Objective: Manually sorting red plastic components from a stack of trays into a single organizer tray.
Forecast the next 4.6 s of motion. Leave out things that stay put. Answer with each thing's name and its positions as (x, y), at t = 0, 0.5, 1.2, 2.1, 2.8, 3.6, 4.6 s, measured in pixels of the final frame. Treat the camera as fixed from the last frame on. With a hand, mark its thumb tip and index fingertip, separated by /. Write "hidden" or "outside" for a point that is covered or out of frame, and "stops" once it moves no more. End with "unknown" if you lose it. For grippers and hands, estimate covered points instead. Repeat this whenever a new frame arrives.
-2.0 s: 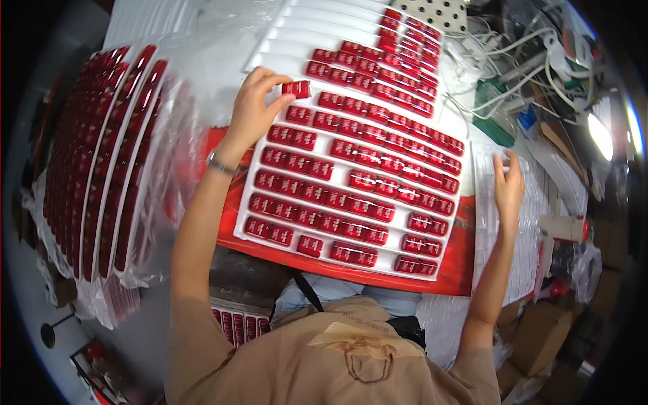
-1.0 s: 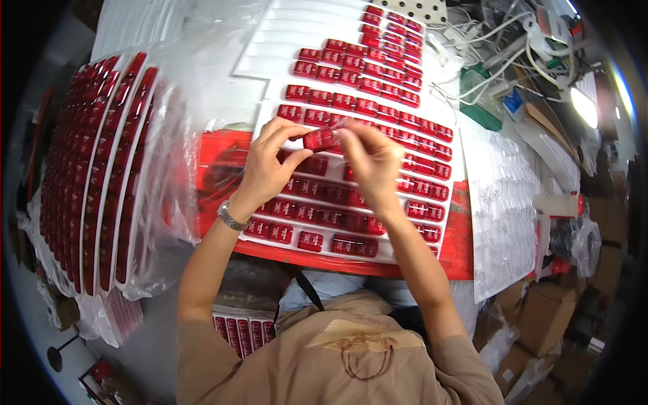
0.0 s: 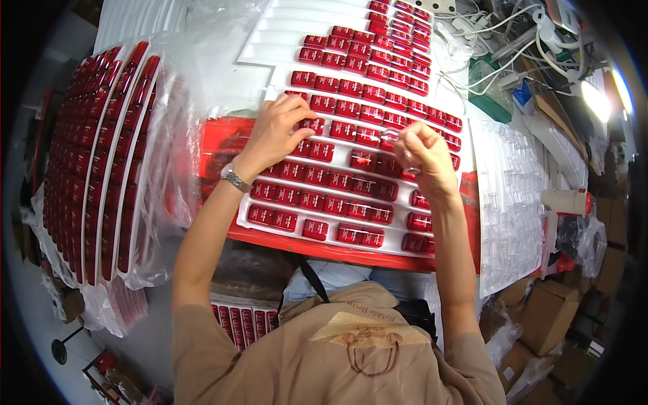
red plastic component: (280, 117) (280, 117) (280, 117) (280, 117) (280, 117) (276, 116) (295, 121)
red plastic component: (321, 151) (334, 157) (309, 149) (339, 153) stops
left hand: (314, 132)/(316, 118) (334, 169)/(338, 151) (309, 159)/(309, 139) (300, 154)/(304, 133) (296, 177)/(294, 152) (279, 129)/(277, 110) (290, 111)/(287, 92)
right hand: (408, 134)/(405, 139) (350, 153)/(360, 159) (352, 154)/(344, 131) (377, 133)/(378, 141) (308, 134)/(311, 121) (509, 161)/(512, 160) (499, 184)/(507, 173)

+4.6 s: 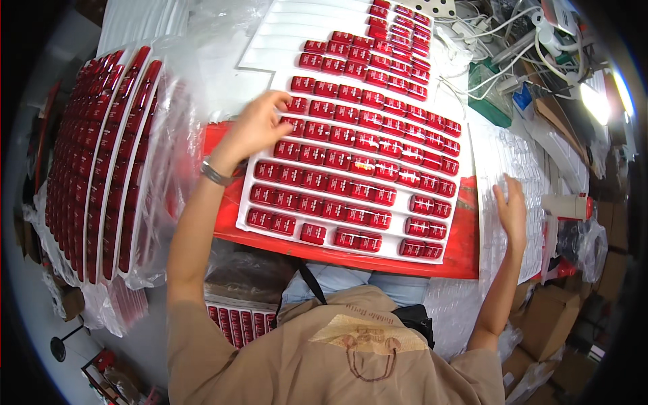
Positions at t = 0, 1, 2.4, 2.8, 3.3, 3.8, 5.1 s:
red plastic component: (384, 195) (390, 229) (396, 203) stops
red plastic component: (370, 242) (370, 242) (370, 242) (376, 247) (397, 247) stops
red plastic component: hidden hidden hidden hidden hidden (367, 190) (372, 221)
left hand: (286, 117)/(283, 98) (385, 238)/(395, 224) (376, 234)/(379, 215) (369, 257)/(373, 239) (381, 246)/(386, 229) (366, 203)/(365, 183) (369, 232)/(370, 211)
right hand: (498, 187)/(505, 175) (411, 240)/(409, 232) (478, 171)/(480, 164) (413, 242)/(407, 242) (481, 219)/(489, 206) (450, 192)/(452, 185) (414, 214)/(417, 202)

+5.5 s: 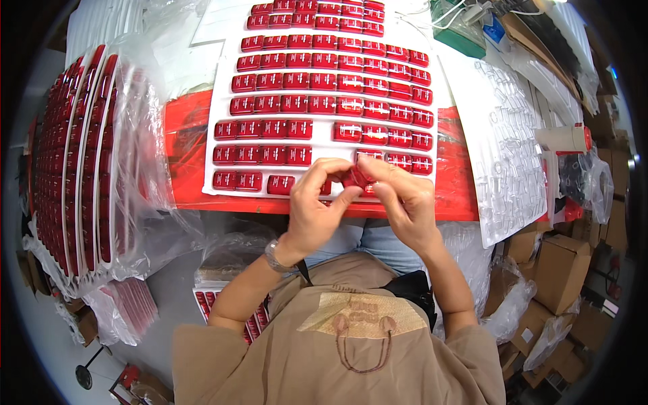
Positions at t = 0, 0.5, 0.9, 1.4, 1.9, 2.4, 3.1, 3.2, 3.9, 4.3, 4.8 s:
red plastic component: (356, 177) (348, 157) (348, 157) (348, 157) (348, 157) (348, 157) (348, 157) (348, 157) (348, 157) (348, 157) hidden
red plastic component: (322, 186) (320, 182) (336, 188) (349, 184) stops
red plastic component: (280, 184) (282, 184) (283, 185) (285, 185) (305, 199) (322, 179) stops
red plastic component: hidden hidden hidden (302, 155) (302, 155) (302, 155) (309, 156) (304, 156) (321, 156) (321, 156) hidden
red plastic component: hidden hidden hidden hidden hidden hidden hidden hidden (277, 155) (297, 130) (289, 146)
left hand: (358, 188)/(347, 164) (324, 194)/(323, 169) (343, 201)/(338, 177) (300, 186)/(296, 160) (318, 210)/(318, 183) (328, 195)/(330, 175) (311, 170)/(302, 149) (304, 167)/(299, 146) (286, 169)/(281, 147) (296, 147)/(286, 126) (300, 158)/(287, 133)
right hand: (379, 175)/(372, 160) (399, 164)/(399, 138) (411, 188)/(420, 158) (490, 168)/(493, 161) (338, 193)/(339, 196) (445, 120)/(426, 117) (331, 165)/(341, 154) (373, 164)/(377, 141) (500, 194)/(511, 187) (484, 114)/(475, 106) (324, 141)/(322, 131)

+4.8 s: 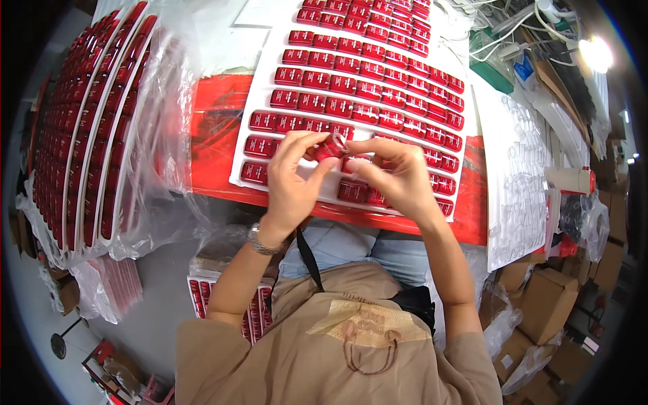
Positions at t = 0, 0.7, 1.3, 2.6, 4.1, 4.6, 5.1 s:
red plastic component: hidden hidden hidden (291, 123) (266, 119) (280, 122) (279, 121)
left hand: (336, 162)/(329, 135) (360, 156)/(361, 128) (354, 149)/(356, 131) (297, 138)/(302, 117) (270, 130)/(276, 108) (278, 131)/(278, 109) (290, 160)/(293, 137)
right hand: (366, 150)/(363, 139) (390, 145)/(395, 152) (389, 115)/(386, 116) (512, 165)/(514, 153) (520, 134)/(518, 130) (316, 125)/(317, 127) (360, 128)/(362, 119)

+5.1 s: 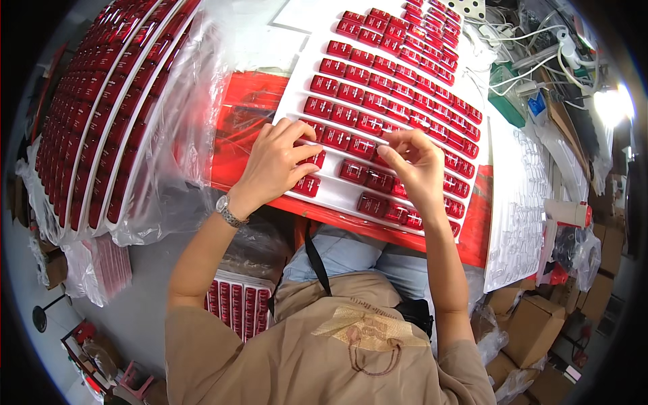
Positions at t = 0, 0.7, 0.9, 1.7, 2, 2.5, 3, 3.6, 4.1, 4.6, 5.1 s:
red plastic component: (313, 157) (339, 170) (353, 171) hidden hidden hidden hidden hidden hidden hidden hidden
red plastic component: hidden hidden (329, 162) (346, 164) (352, 174) (376, 173) (302, 155) (313, 154) (313, 154) (313, 154) hidden
red plastic component: (307, 186) (307, 186) (307, 186) (307, 186) (307, 186) (307, 186) (307, 186) (343, 206) (340, 197) (348, 197) (348, 197)
red plastic component: (283, 175) (283, 175) (283, 175) (283, 175) (283, 175) (283, 175) (283, 175) (283, 175) (283, 175) (284, 169) (368, 119)
left hand: (313, 168)/(319, 146) (327, 177)/(332, 154) (321, 174)/(329, 154) (341, 182)/(339, 152) (343, 174)/(336, 148) (357, 178)/(358, 151) (301, 168)/(304, 146) (357, 221)/(355, 191) (329, 206)/(338, 179) (278, 180)/(279, 158) (372, 131)/(374, 107)
right hand: (385, 147)/(388, 138) (375, 201)/(380, 157) (510, 137)/(522, 128) (403, 151)/(411, 119) (359, 178)/(358, 148) (402, 210)/(393, 154) (516, 136)/(520, 133) (353, 209)/(369, 175) (512, 156)/(517, 146) (530, 158)/(531, 165) (404, 94)/(406, 114)

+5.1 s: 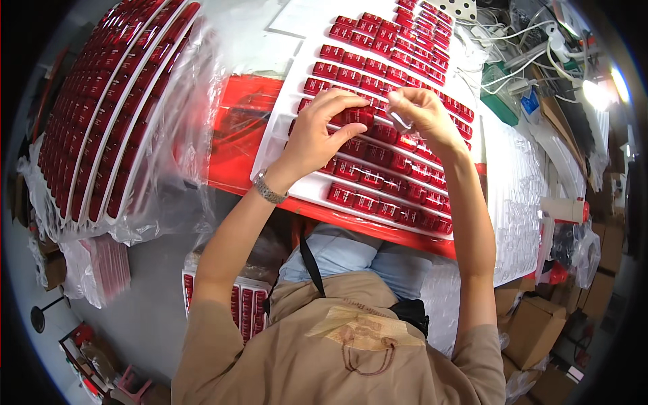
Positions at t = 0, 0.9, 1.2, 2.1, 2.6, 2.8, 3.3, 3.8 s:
white tray of red components: (89, 99) (89, 99) (89, 99) (89, 99) (89, 99) (89, 99) (111, 91) (97, 103)
red plastic component: (357, 116) (316, 186) hidden hidden hidden hidden hidden hidden
red plastic component: hidden hidden hidden (307, 152) (296, 179) (287, 181) stops
left hand: (363, 130)/(365, 106) (318, 200)/(325, 178) (268, 152)/(257, 127) (303, 172)/(297, 138) (290, 186)/(298, 164) (253, 194)/(244, 148) (40, 162)/(49, 160) (36, 147)/(37, 153)
right hand: (393, 93)/(397, 113) (409, 119)/(397, 117) (420, 126)/(408, 121) (331, 143)/(326, 117) (474, 134)/(453, 135) (419, 84)/(398, 95) outside outside

